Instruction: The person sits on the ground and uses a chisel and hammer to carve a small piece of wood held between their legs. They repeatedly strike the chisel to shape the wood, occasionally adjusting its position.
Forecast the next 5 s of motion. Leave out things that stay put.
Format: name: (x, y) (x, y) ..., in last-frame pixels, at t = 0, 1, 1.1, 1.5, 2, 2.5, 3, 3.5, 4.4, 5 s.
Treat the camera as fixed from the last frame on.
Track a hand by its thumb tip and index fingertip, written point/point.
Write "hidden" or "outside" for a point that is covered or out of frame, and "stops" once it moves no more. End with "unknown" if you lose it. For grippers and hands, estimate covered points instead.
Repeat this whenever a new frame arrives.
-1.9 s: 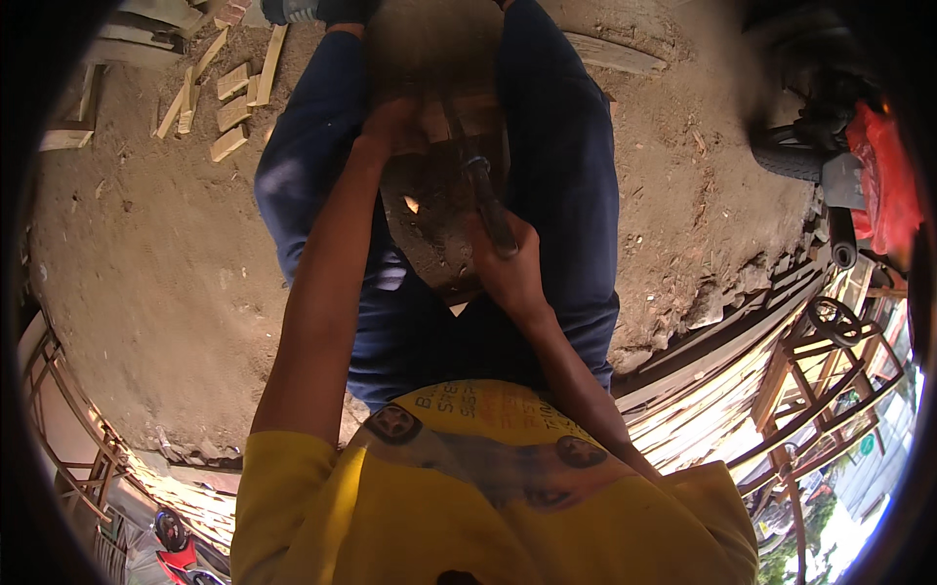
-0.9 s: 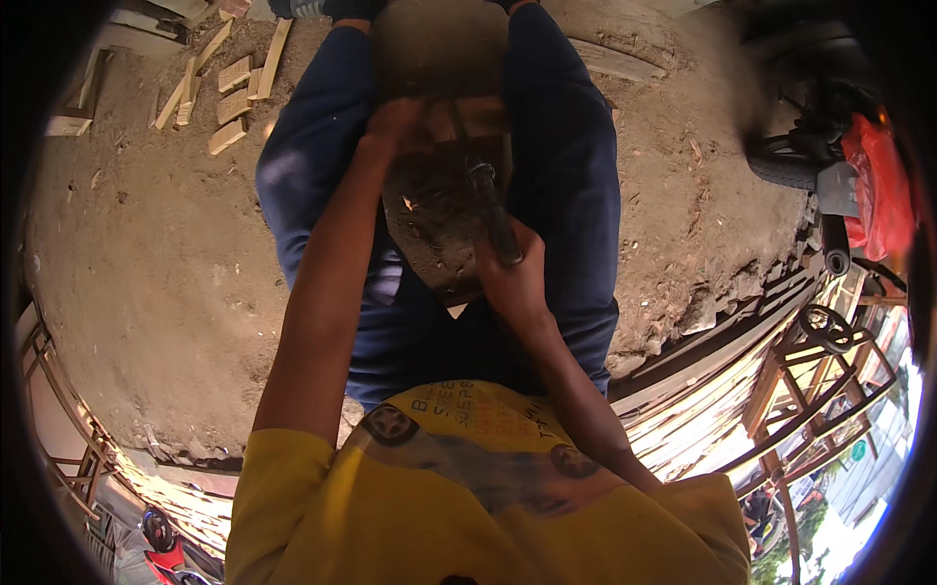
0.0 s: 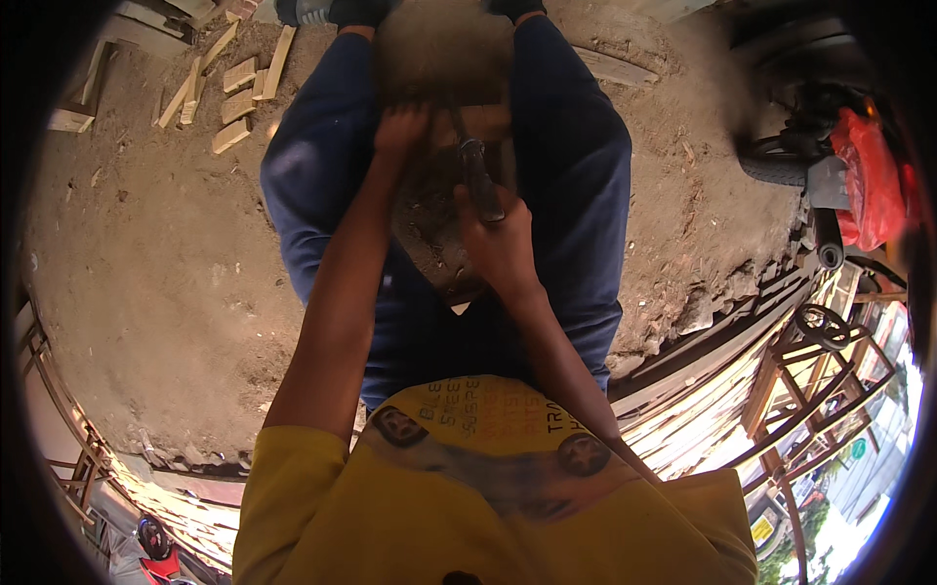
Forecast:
hand saw with dark handle: (470, 148) (502, 226) (477, 160) (473, 148) (484, 197) (501, 234) (483, 175) (474, 175) (479, 161) (484, 162)
left hand: (419, 127)/(422, 106) (421, 126)/(425, 111) (422, 127)/(425, 112) (421, 128)/(424, 112) (417, 121)/(423, 106) (416, 130)/(423, 108) (424, 148)/(423, 112) (414, 144)/(421, 114) (423, 160)/(425, 122) (414, 146)/(421, 116)
right hand: (467, 211)/(472, 228) (495, 259)/(494, 268) (479, 220)/(480, 230) (470, 205)/(472, 214) (486, 242)/(485, 252) (496, 264)/(495, 275) (484, 236)/(482, 241) (470, 229)/(475, 236) (475, 210)/(475, 218) (479, 211)/(478, 215)

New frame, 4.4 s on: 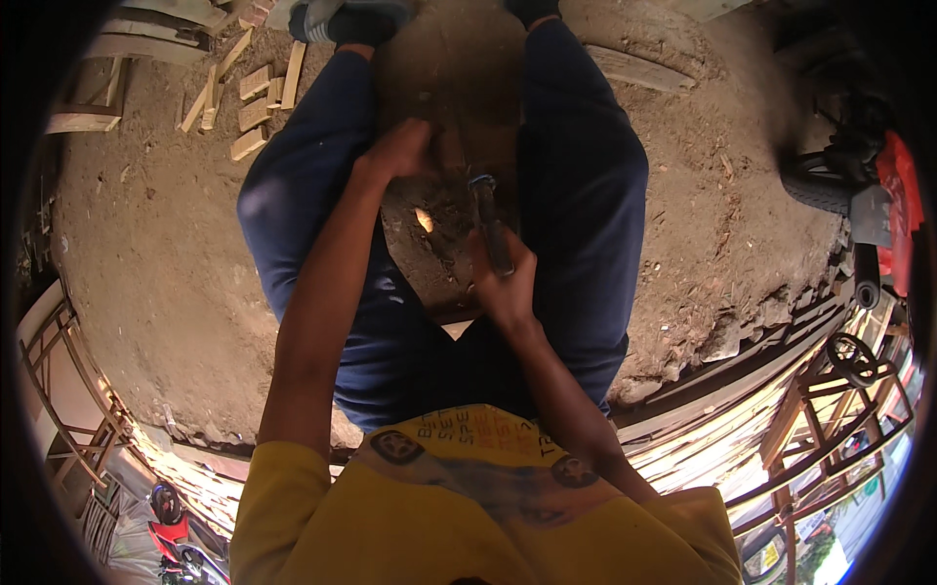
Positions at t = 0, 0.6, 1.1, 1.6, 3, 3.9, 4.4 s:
hand saw with dark handle: (480, 181) (485, 182) (467, 172) (476, 196) (499, 176) stops
left hand: (435, 172)/(438, 132) (429, 156)/(434, 125) (432, 160)/(436, 130) (362, 156)/(357, 117) (359, 186)/(340, 181) (355, 191)/(312, 147) (341, 196)/(289, 168)
right hand: (473, 234)/(475, 241) (478, 237)/(478, 239) (458, 221)/(461, 226) (467, 247)/(472, 255) (489, 224)/(493, 237) (484, 223)/(492, 226) (482, 222)/(489, 230)

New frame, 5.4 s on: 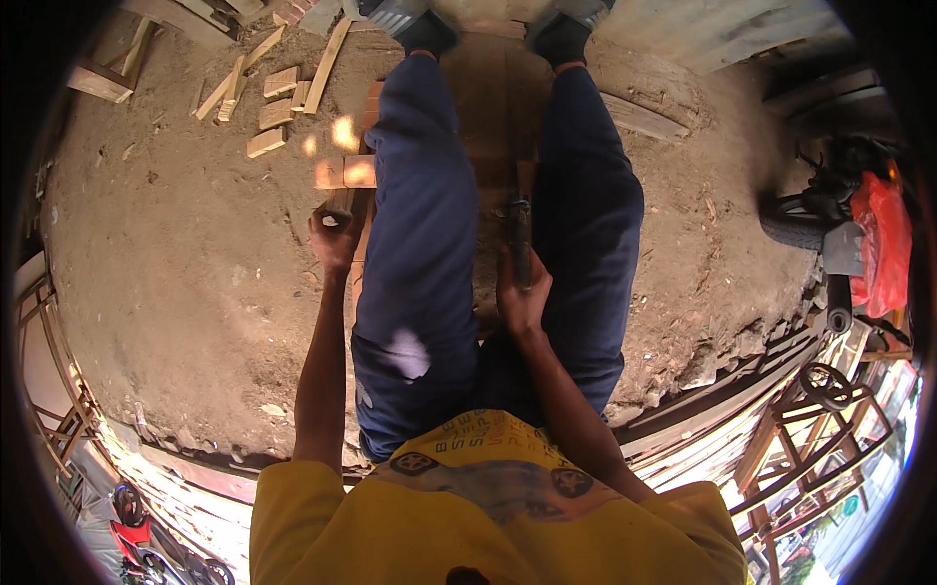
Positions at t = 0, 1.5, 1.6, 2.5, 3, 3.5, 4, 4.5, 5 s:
hand saw with dark handle: (520, 208) (520, 205) (520, 204) (520, 197) (517, 204) (516, 205) (507, 206) (520, 205) (514, 226)
reddish-brown wooden plank: (490, 174) (469, 176) (469, 176) (497, 180) (497, 180) (493, 178) (481, 179) (486, 176) (476, 175)
left hand: (358, 214)/(327, 202) (344, 210)/(335, 179) (343, 214)/(332, 184) (281, 226)/(269, 197) (360, 176)/(341, 141) (365, 198)/(348, 168) (387, 202)/(372, 166) (390, 193)/(377, 152) (355, 223)/(333, 190)
right hand: (505, 247)/(506, 257) (504, 246)/(502, 259) (504, 247)/(501, 259) (503, 238)/(501, 255) (501, 249)/(502, 265) (501, 251)/(504, 267) (500, 251)/(502, 266) (514, 253)/(514, 271) (503, 277)/(505, 290)

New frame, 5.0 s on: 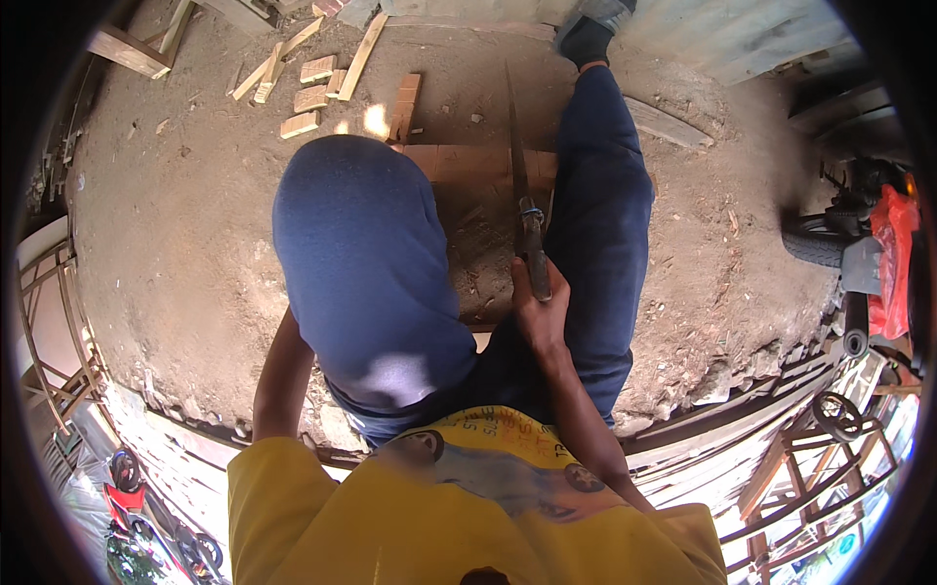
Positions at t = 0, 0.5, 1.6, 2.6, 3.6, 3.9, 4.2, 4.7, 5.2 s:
hand saw with dark handle: (529, 214) (521, 214) (523, 216) (527, 213) (524, 211) (526, 211) (516, 206) (523, 180) (517, 185)
left hand: (375, 205)/(357, 174) (402, 438)/(343, 382) (343, 414)/(359, 408) (376, 425)/(364, 407) (338, 415)/(350, 400) (260, 356)/(291, 335) (375, 190)/(366, 162) (481, 174)/(490, 153) (476, 174)/(486, 148)
right hand: (516, 263)/(517, 276) (509, 266)/(512, 275) (512, 266)/(516, 277) (516, 260)/(519, 268) (514, 257)/(518, 267) (516, 257)/(519, 268) (504, 250)/(505, 265) (505, 222)/(503, 240) (498, 224)/(498, 245)

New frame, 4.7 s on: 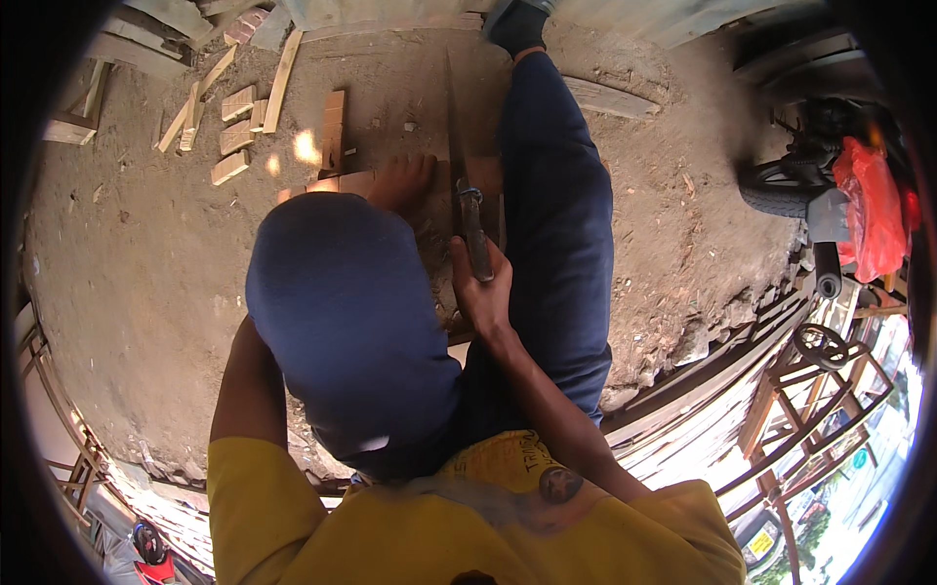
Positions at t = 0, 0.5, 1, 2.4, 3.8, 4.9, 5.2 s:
hand saw with dark handle: (467, 195) (462, 204) (489, 283) (506, 257) (449, 229) (451, 174) (472, 246)
reddish-brown wooden plank: (439, 177) (436, 174) (444, 185) (445, 181) (427, 167) (416, 152) (419, 151)
left hand: (420, 186)/(427, 163) (416, 186)/(422, 157) (414, 191)/(418, 171) (401, 208)/(392, 169) (397, 181)/(379, 145) (382, 187)/(370, 148) (379, 181)/(372, 146)
right hand: (456, 244)/(457, 261) (450, 251)/(453, 271) (484, 341)/(487, 349) (508, 308)/(509, 319) (453, 286)/(460, 296) (464, 230)/(468, 244) (468, 302)/(474, 314)

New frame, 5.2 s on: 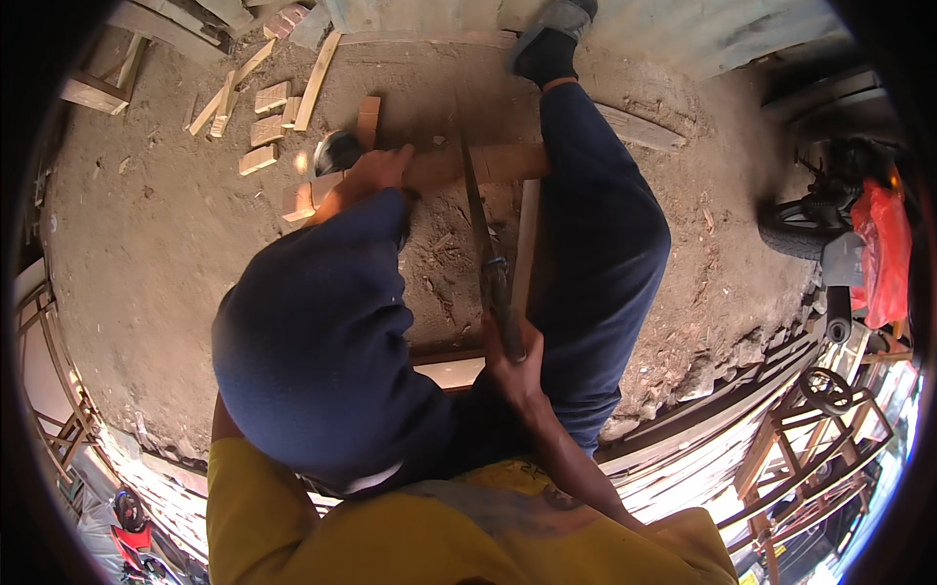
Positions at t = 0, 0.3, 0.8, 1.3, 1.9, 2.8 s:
hand saw with dark handle: (493, 265) (484, 252) (487, 275) (473, 205) (488, 293) (479, 257)
left hand: (411, 189)/(409, 154) (381, 177)/(377, 143) (335, 210)/(323, 180) (336, 199)/(325, 172) (291, 186)/(279, 171) outside
right hand: (482, 319)/(487, 331) (478, 297)/(481, 310) (480, 327)/(485, 333) (467, 253)/(473, 266) (485, 329)/(489, 341) (474, 305)/(478, 319)

